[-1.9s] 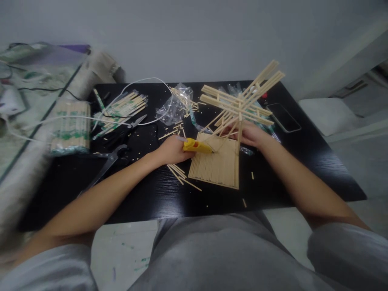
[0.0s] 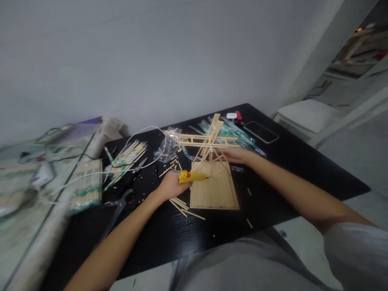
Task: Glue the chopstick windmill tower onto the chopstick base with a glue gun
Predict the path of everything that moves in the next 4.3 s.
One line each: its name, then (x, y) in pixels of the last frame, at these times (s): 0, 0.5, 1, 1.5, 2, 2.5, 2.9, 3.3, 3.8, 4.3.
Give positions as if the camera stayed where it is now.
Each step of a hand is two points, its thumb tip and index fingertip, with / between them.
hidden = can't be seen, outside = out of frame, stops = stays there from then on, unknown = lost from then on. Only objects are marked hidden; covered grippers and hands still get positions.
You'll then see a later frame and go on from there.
chopstick windmill tower: (209, 143) (207, 144) (206, 144) (207, 144) (206, 143) (207, 143) (209, 141) (215, 140) (215, 140) (217, 139)

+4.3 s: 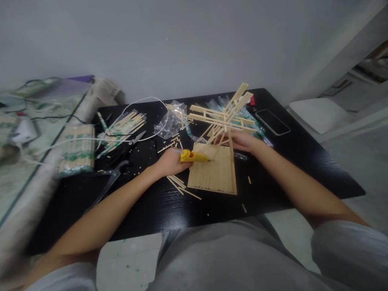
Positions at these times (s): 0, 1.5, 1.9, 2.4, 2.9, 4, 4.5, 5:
chopstick windmill tower: (226, 121) (230, 118) (232, 118) (234, 117) (236, 115) (222, 125) (214, 126) (213, 125)

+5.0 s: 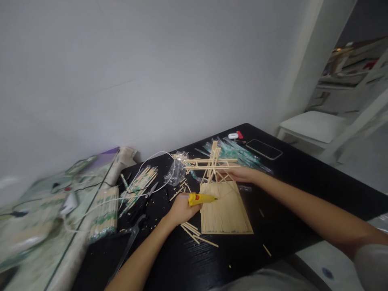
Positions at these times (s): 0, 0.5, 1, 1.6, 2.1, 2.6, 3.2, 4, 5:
chopstick windmill tower: (213, 165) (213, 166) (212, 166) (212, 166) (211, 165) (209, 165) (210, 165) (213, 163) (219, 160)

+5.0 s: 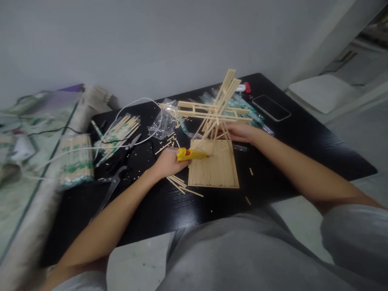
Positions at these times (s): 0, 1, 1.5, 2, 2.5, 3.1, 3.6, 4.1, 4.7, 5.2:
chopstick windmill tower: (217, 114) (219, 112) (220, 112) (221, 111) (222, 110) (224, 109) (220, 112) stops

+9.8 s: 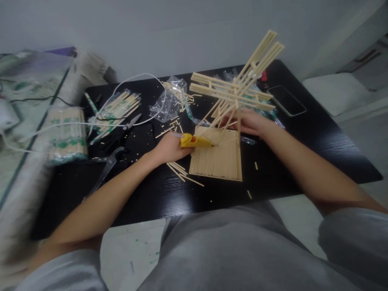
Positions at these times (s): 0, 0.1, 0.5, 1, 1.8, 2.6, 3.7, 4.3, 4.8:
right hand: (220, 114)/(224, 115) (221, 114)/(225, 114) (221, 114)/(224, 115) (224, 104)/(223, 113) (224, 113)/(223, 117) stops

